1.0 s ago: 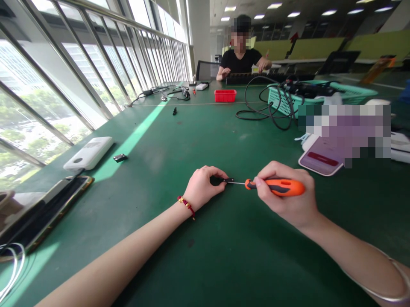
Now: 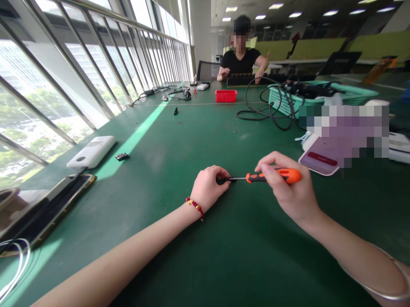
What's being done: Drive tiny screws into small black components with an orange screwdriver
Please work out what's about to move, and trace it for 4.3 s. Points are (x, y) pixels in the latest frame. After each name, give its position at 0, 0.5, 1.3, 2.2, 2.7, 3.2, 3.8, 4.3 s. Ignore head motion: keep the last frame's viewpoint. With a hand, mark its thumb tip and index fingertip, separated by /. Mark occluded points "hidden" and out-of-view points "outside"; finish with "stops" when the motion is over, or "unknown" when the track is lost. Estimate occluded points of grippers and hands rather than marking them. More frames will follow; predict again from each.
orange and black screwdriver: (268, 177) (270, 176) (268, 185) (265, 184) (259, 184) (259, 182) (253, 176) (253, 176)
left hand: (228, 183)/(230, 180) (231, 182)/(233, 181) (227, 181)/(229, 179) (225, 181)/(227, 179) (221, 177)/(223, 175) stops
right hand: (260, 168)/(262, 178) (256, 171)/(259, 164) (249, 180)/(256, 163) (248, 182)/(254, 160) (245, 183)/(245, 173) (247, 183)/(247, 170) (247, 185)/(248, 163) (245, 188)/(252, 160)

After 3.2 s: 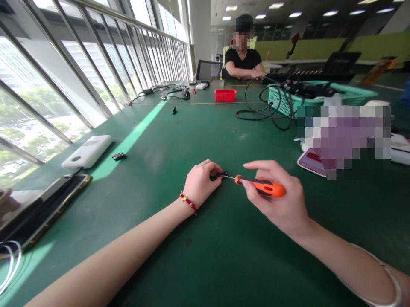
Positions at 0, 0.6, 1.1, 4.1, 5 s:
orange and black screwdriver: (257, 184) (251, 178) (251, 177) (299, 189) (269, 180)
right hand: (245, 184)/(245, 171) (245, 187)/(246, 164) (243, 190)/(250, 161) (272, 186)/(278, 189) (259, 173)/(265, 180)

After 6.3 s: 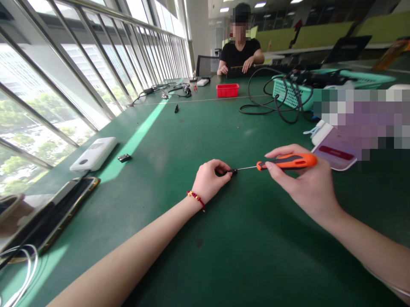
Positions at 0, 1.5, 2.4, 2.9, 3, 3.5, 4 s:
orange and black screwdriver: (280, 163) (277, 163) (269, 166) (287, 166) (285, 164) (281, 164) (279, 160)
right hand: (267, 165)/(271, 160) (266, 173)/(278, 149) (264, 173)/(271, 156) (285, 162)/(289, 160) (283, 162)/(288, 160) (277, 163)/(282, 159) (275, 160)/(280, 154)

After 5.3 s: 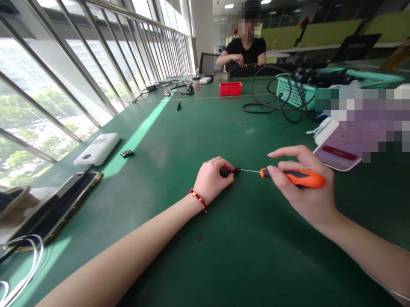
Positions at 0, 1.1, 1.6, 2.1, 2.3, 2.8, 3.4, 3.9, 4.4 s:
orange and black screwdriver: (286, 176) (281, 162) (287, 168) (288, 172) (285, 171) (282, 161) (250, 194) stops
right hand: (269, 169)/(275, 159) (268, 171)/(286, 144) (268, 167)/(281, 146) (268, 167)/(276, 152) (268, 168)/(277, 153) (268, 169)/(280, 149) (263, 174)/(258, 170) (252, 186)/(236, 178) (249, 179)/(243, 176)

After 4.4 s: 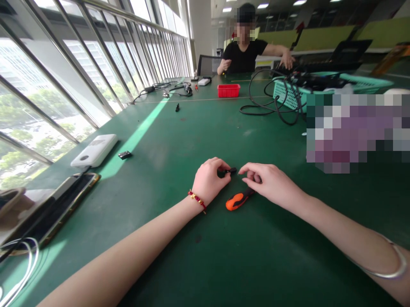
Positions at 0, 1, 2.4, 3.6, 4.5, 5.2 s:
right hand: (246, 179)/(240, 177) (239, 169)/(240, 171) (235, 169)/(237, 170) (237, 170)/(239, 172) (236, 171)/(237, 172) (237, 176)/(236, 173)

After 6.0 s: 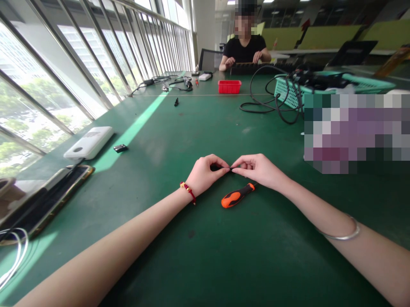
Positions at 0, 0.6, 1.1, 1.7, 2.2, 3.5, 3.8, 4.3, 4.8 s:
orange and black screwdriver: (243, 191) (243, 191) (243, 191) (243, 191) (238, 197) (253, 180) (253, 180) (263, 158) (261, 164)
small black component: (230, 170) (232, 170) (231, 170) (231, 170) (231, 170) (231, 170) (231, 170) (228, 171) (217, 166)
tiny black piece with screw: hidden hidden (236, 179) (231, 179) (233, 178) (232, 179) (232, 177) (227, 176) (212, 175)
left hand: (229, 170)/(228, 171) (230, 168)/(229, 170) (234, 184)/(234, 175) (228, 182)/(228, 181) (229, 179)/(229, 179) (229, 182)/(230, 181) (227, 179)/(227, 179) (223, 178)/(224, 179) (208, 178)/(206, 179)
right hand: (233, 171)/(233, 171) (237, 169)/(241, 171) (241, 180)/(246, 187) (245, 176)/(246, 182) (245, 201)/(238, 197) (247, 183)/(236, 179) (246, 181)/(237, 176) (253, 164)/(252, 154) (251, 169)/(250, 160)

